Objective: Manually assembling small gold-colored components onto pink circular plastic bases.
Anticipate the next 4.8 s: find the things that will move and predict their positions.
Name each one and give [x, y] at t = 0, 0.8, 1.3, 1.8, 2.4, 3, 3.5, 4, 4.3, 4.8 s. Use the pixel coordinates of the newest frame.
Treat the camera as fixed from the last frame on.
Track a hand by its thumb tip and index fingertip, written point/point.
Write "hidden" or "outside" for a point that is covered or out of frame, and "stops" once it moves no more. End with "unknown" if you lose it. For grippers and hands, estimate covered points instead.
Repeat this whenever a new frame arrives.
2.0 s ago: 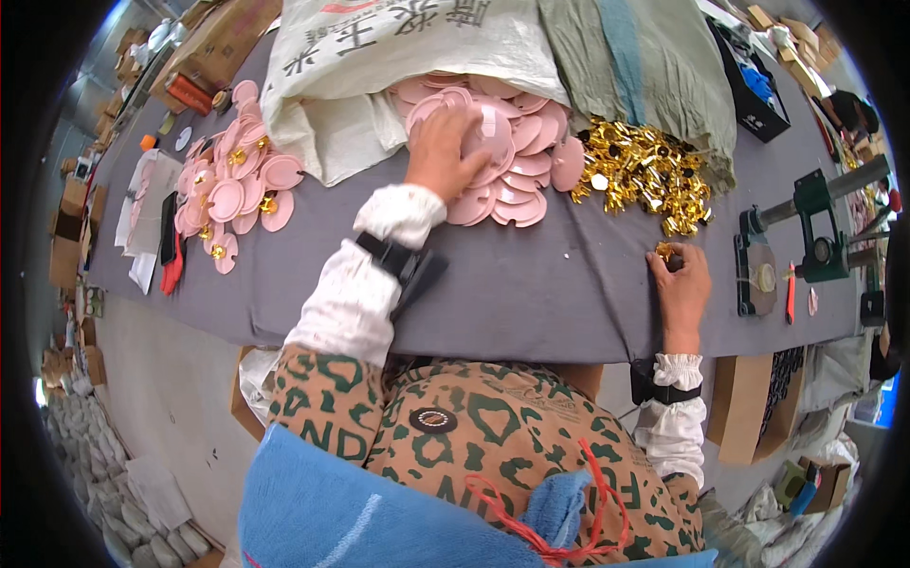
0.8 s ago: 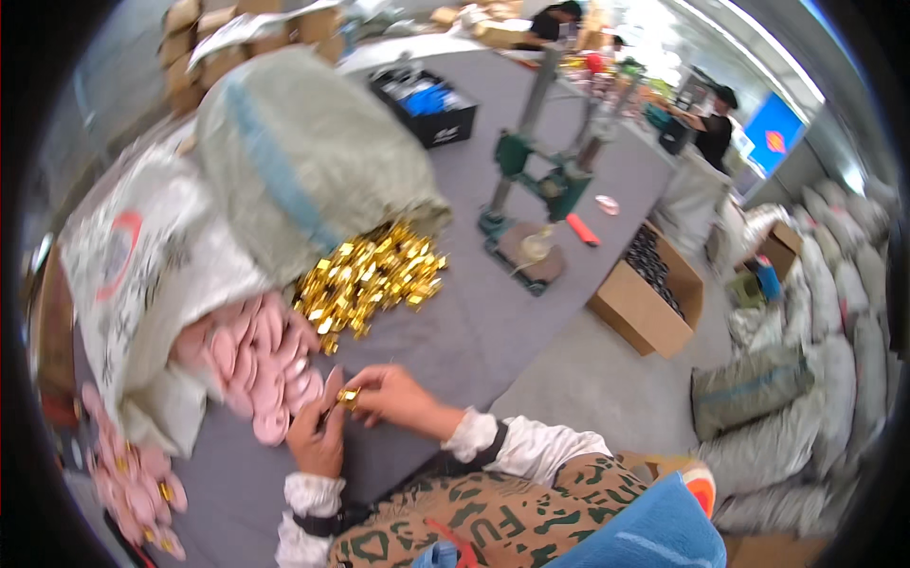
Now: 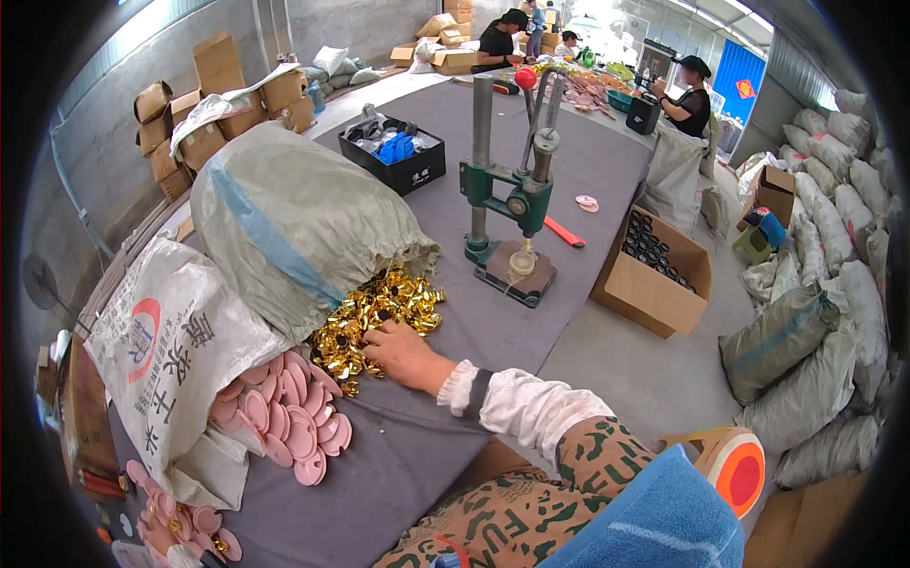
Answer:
pink plastic disc: hidden hidden [321, 437] [339, 438] [196, 483] hidden hidden hidden hidden hidden
small gold knob: hidden hidden [347, 428] [353, 440] [208, 481] hidden hidden hidden hidden hidden
pink plastic disc: hidden hidden hidden [313, 461] [313, 461] [307, 452] [303, 444] [330, 445] [333, 442] [330, 438]
small gold knob: hidden hidden hidden hidden hidden [402, 372] [350, 430] [343, 453] stops
left hand: [171, 497]/[162, 488] [328, 460]/[321, 453] [324, 451]/[309, 444] [352, 453]/[338, 441] [213, 499]/[204, 496] [359, 457]/[334, 434] [323, 457]/[275, 432] [338, 464]/[291, 435] [339, 457]/[309, 432] [335, 471]/[314, 446]
right hand: [381, 360]/[367, 350] [400, 390]/[395, 382] [359, 429]/[344, 415] [362, 442]/[349, 431] [376, 381]/[366, 363] [399, 370]/[394, 363] [352, 428]/[345, 422] [346, 449]/[338, 443] [351, 442]/[342, 437] [349, 452]/[341, 445]

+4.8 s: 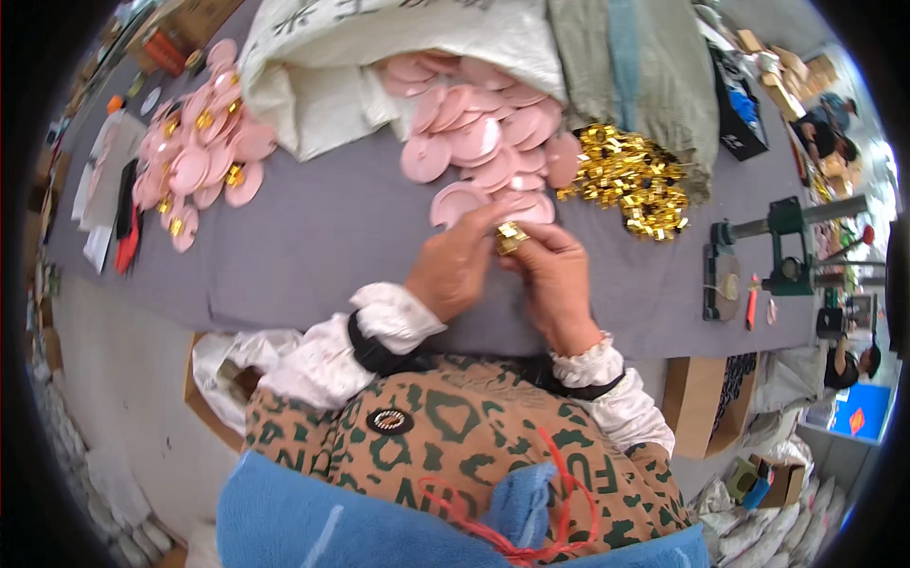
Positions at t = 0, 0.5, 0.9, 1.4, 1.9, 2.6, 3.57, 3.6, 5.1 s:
small gold knob: [509, 237] [196, 128] hidden hidden hidden hidden hidden hidden hidden
pink plastic disc: [459, 206] [459, 206] [459, 206] [459, 206] [459, 206] [456, 224] [521, 264] [522, 263] hidden
small gold knob: hidden hidden hidden hidden [592, 284] [592, 284] [548, 266] [544, 266] hidden
heap of gold knobs: [630, 177] [630, 177] [630, 177] [630, 177] [604, 187] [625, 196] [612, 187] stops
left hand: [480, 239]/[502, 200] [174, 134]/[167, 113] [188, 113]/[169, 103] [238, 239]/[221, 214] [435, 205]/[431, 169] [454, 250]/[455, 195] [503, 237]/[524, 226] [505, 238]/[523, 225] [187, 125]/[172, 106]
right hand: [509, 239]/[506, 224] [608, 143]/[627, 128] [607, 137]/[615, 125] [591, 97]/[602, 96] [599, 149]/[596, 129] [629, 224]/[640, 195] [550, 281]/[555, 255] [547, 281]/[551, 254] [598, 298]/[599, 278]

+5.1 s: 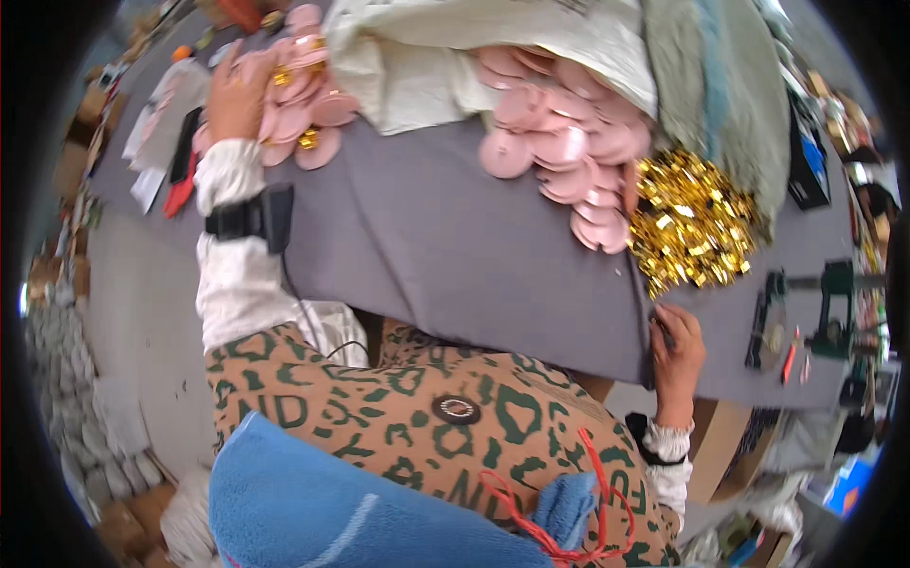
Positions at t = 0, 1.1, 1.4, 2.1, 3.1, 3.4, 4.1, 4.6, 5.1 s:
pink plastic disc: [600, 231] [597, 269] [606, 285] [602, 280] hidden hidden hidden hidden hidden
pink plastic disc: hidden [610, 234] [610, 234] [610, 234] [615, 227] [628, 258] [594, 260] [478, 182] [354, 117]
small gold knob: hidden hidden hidden hidden [659, 296] [631, 284] [593, 279] hidden hidden
left hand: [280, 71]/[267, 50] [587, 289]/[595, 271] [598, 301]/[606, 287] [592, 298]/[605, 283] [594, 242]/[598, 224] [613, 272]/[608, 267] [573, 271]/[574, 262] [422, 98]/[413, 74] [580, 217]/[572, 208]
right hand: [656, 330]/[662, 310] [610, 300]/[617, 282] [611, 311]/[620, 294] [606, 301]/[610, 286] [652, 306]/[667, 289] [626, 296]/[642, 279] [610, 291]/[615, 275] [645, 278]/[651, 273] [647, 279]/[661, 259]

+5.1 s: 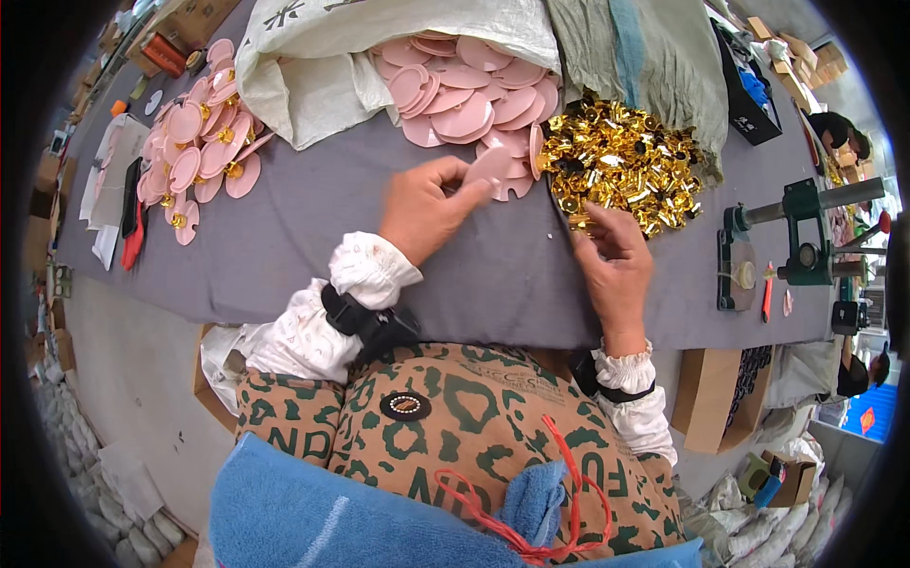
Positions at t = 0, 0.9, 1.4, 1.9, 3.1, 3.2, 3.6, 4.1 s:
pink plastic disc: [486, 170] [531, 218] [210, 70] hidden hidden hidden hidden hidden
small gold knob: [579, 220] [547, 233] [221, 77] hidden hidden hidden hidden hidden
pink plastic disc: hidden [501, 180] [501, 180] [534, 156] [534, 210] [535, 209] [517, 210] hidden
small gold knob: hidden hidden hidden [591, 207] [556, 235] [553, 233] [527, 230] hidden
left hand: [486, 187]/[478, 181] [525, 247]/[525, 229] [233, 86]/[225, 76] [520, 161]/[538, 147] [532, 232]/[531, 218] [531, 235]/[532, 220] [496, 223]/[495, 210] [347, 92]/[355, 64]
right hand: [578, 235]/[587, 210] [540, 244]/[552, 225] [556, 173]/[555, 155] [588, 218]/[599, 199] [557, 250]/[565, 221] [554, 248]/[562, 219] [531, 246]/[537, 217] [598, 210]/[605, 185]

